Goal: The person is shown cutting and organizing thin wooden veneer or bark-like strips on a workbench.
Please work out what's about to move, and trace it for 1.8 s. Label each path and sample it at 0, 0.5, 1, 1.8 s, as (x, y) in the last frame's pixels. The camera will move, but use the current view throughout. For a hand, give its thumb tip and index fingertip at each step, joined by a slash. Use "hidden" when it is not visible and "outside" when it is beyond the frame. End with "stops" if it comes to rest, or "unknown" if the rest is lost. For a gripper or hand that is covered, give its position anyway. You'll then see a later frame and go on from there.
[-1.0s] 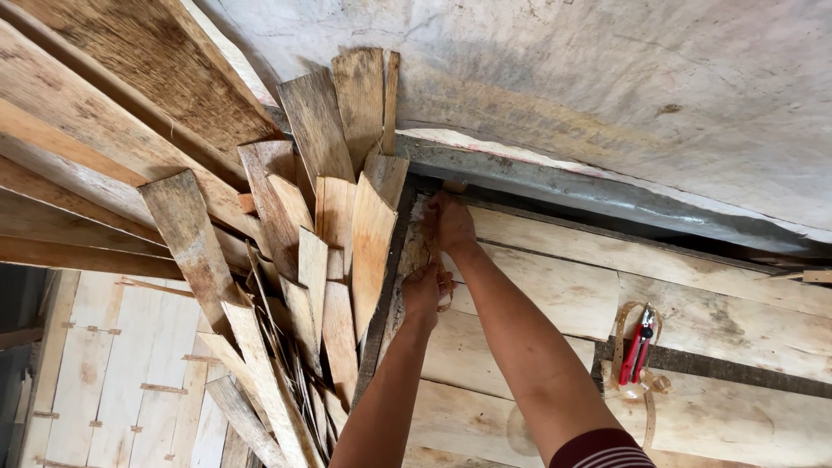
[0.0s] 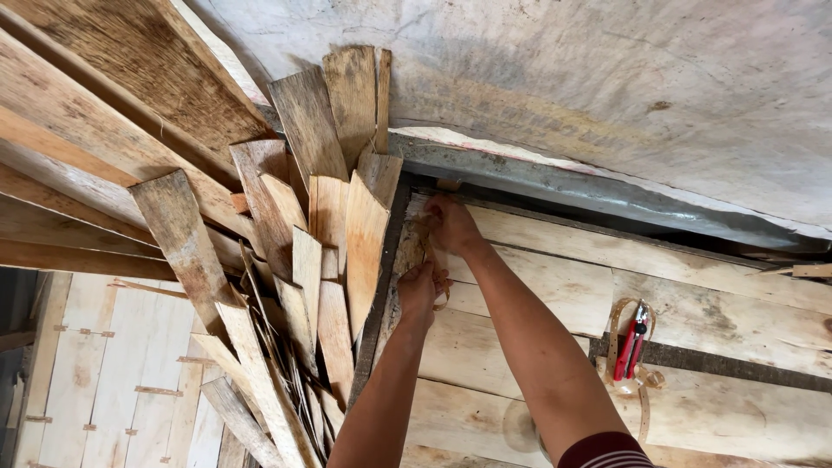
right hand: (432, 218)/(427, 209) (413, 229)/(424, 211) stops

